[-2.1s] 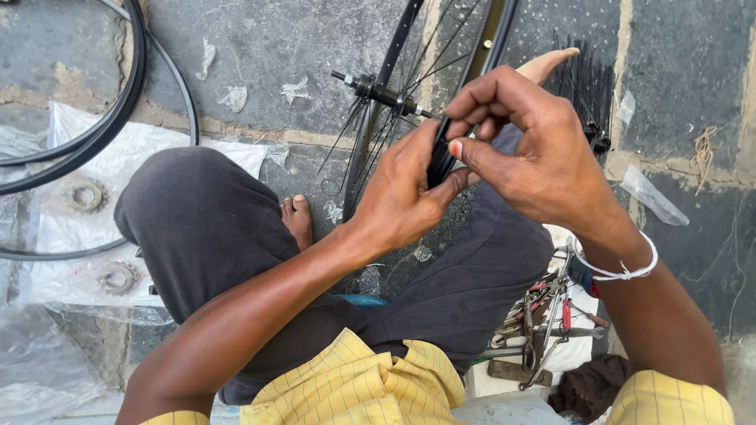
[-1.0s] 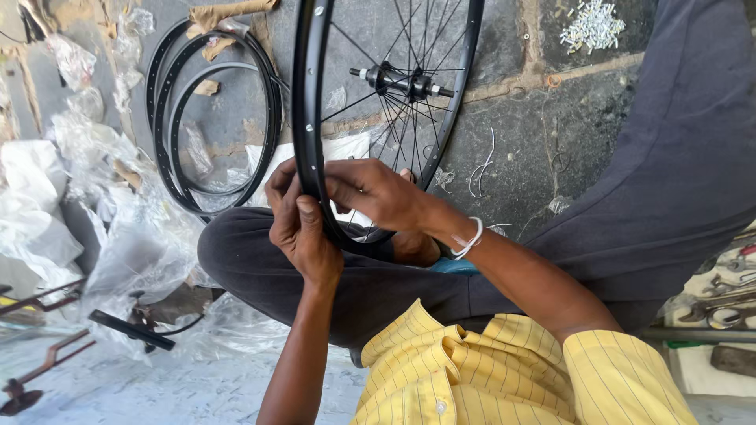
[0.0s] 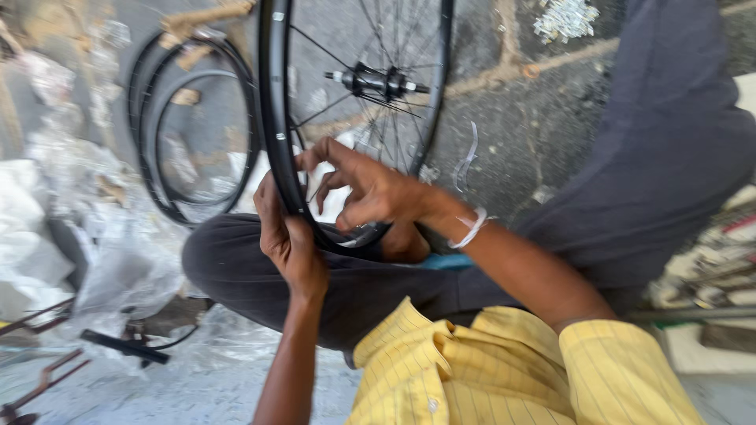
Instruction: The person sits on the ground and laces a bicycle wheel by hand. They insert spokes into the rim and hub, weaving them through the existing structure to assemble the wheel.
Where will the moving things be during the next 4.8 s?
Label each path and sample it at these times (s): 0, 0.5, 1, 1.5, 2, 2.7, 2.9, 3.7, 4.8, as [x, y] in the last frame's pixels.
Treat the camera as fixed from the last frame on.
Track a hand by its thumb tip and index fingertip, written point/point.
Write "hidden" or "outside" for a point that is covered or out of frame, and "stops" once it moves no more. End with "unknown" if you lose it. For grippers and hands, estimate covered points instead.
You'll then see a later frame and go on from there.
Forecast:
black spoked bicycle wheel: [372, 83] [346, 51] [331, 15] [310, 33] [291, 70] [315, 92] [334, 90] [373, 79] [377, 81]
small silver spoke nipple: hidden hidden hidden outside [337, 75] hidden hidden hidden hidden
left hand: [307, 221]/[282, 176] [338, 179]/[316, 181] [372, 147]/[331, 115] [388, 80]/[357, 100] [377, 76]/[351, 71] [309, 152]/[287, 127] [306, 179]/[289, 159] [282, 202]/[275, 181] [275, 205]/[269, 183]
right hand: [341, 215]/[310, 176] [560, 43]/[574, 32] [538, 2]/outside outside [334, 85]/[301, 55] [348, 142]/[337, 138] [326, 172]/[306, 155] [315, 182]/[285, 132] [299, 197]/[288, 186]

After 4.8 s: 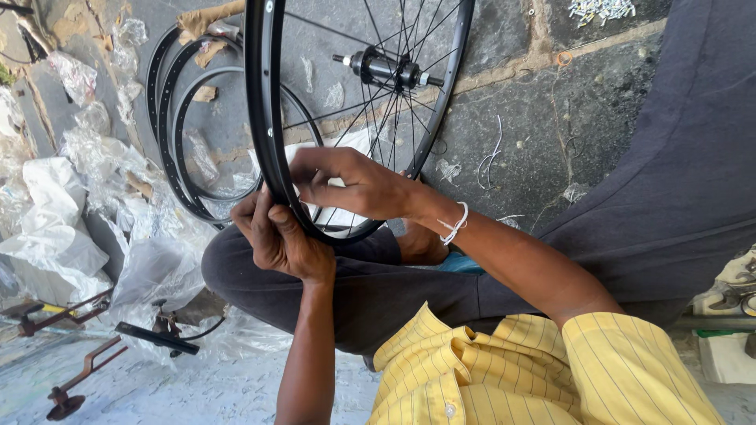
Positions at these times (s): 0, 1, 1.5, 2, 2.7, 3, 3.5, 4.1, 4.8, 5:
black spoked bicycle wheel: [384, 70] hidden hidden outside outside outside outside outside outside outside
right hand: [300, 202]/[288, 189] [490, 104]/[503, 73] [567, 101]/[576, 90] [522, 41]/[527, 30] [402, 83]/[381, 68] outside outside outside outside outside

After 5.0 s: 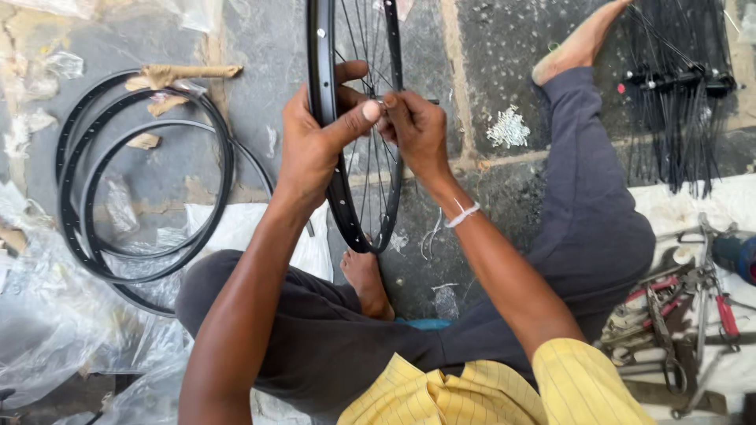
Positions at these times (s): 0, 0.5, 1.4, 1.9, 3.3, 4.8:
black spoked bicycle wheel: [364, 99] [386, 90] [361, 86] [349, 99] [350, 124] [405, 141]
left hand: [377, 102]/[362, 61] [399, 142]/[358, 118] [405, 148]/[377, 126] [393, 131]/[365, 113] [419, 162]/[394, 116] [356, 145]/[354, 111]
right hand: [386, 93]/[378, 103] [482, 155]/[488, 150] [480, 138]/[481, 118] [476, 21]/[476, 23] [385, 131]/[379, 94] [375, 143]/[371, 171]

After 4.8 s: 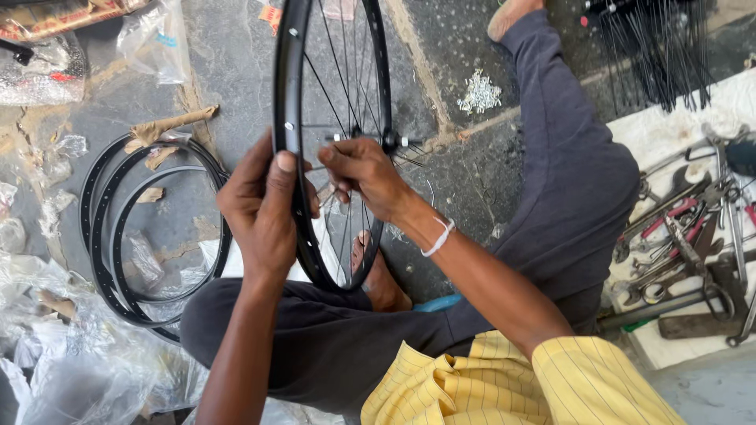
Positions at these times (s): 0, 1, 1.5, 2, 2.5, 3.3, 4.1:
black spoked bicycle wheel: [348, 139] [346, 159] [351, 160] [346, 154] [348, 151] [359, 178] [356, 179]
left hand: [286, 159]/[284, 124] [321, 174]/[315, 140] [316, 176]/[316, 149] [320, 170]/[314, 138] [357, 250]/[332, 235] [333, 309]/[310, 295] [330, 300]/[301, 281]
right hand: [323, 148]/[331, 177] [354, 159]/[339, 178] [359, 162]/[344, 181] [353, 157]/[343, 178] [408, 112]/[402, 111] [389, 98]/[391, 93] [392, 130]/[392, 127]

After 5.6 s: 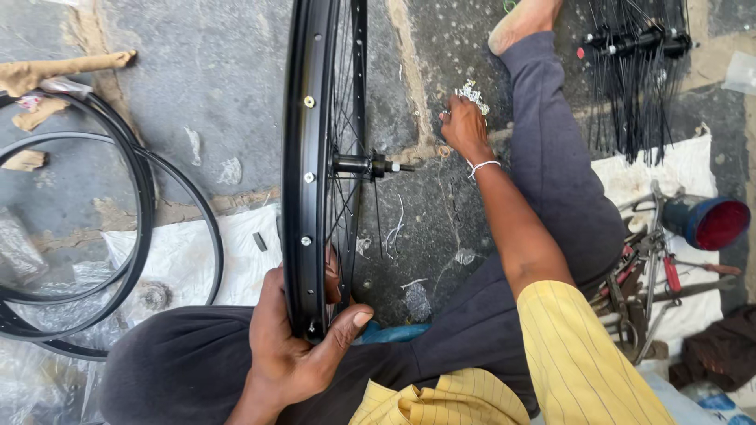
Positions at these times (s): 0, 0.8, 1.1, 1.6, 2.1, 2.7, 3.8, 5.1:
black spoked bicycle wheel: [345, 165] [296, 222] [282, 232] [301, 204] [318, 217] [354, 210] [337, 167] [353, 154]
left hand: [363, 313]/[325, 275] [401, 269]/[356, 221] [400, 272]/[348, 214] [378, 256]/[356, 219] [239, 316]/[233, 260] [249, 302]/[240, 254] [248, 299]/[284, 294] [359, 226]/[315, 163]
right hand: [444, 114]/[447, 106] [358, 264]/[323, 266] [342, 272]/[293, 234] [358, 221]/[359, 182] [265, 284]/[230, 261] [274, 298]/[262, 277] [354, 205]/[357, 196] [356, 162]/[363, 148]

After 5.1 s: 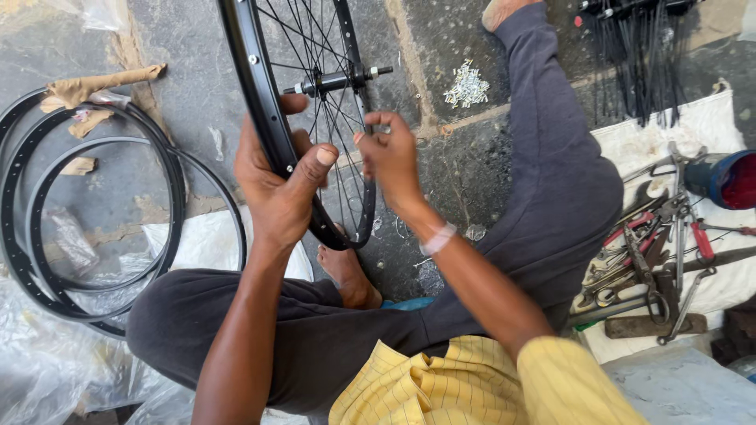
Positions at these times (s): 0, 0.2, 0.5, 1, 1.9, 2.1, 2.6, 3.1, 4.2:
black spoked bicycle wheel: [328, 83] [335, 88] [327, 94] [299, 63] [260, 132] [265, 133] [299, 140] [339, 123] [362, 116]
left hand: [336, 143]/[301, 99] [361, 154]/[326, 112] [356, 154]/[311, 130] [336, 151]/[305, 131] [340, 139]/[312, 114] [350, 136]/[317, 113] [281, 119]/[279, 108] [256, 156]/[262, 126] [264, 148]/[259, 113]
right hand: [357, 134]/[364, 124] [333, 113]/[321, 95] [468, 115]/[469, 107] [478, 99]/[488, 96] [275, 125]/[253, 96] [293, 119]/[262, 92] [312, 127]/[303, 128] [293, 150]/[276, 157] [324, 180]/[301, 138]

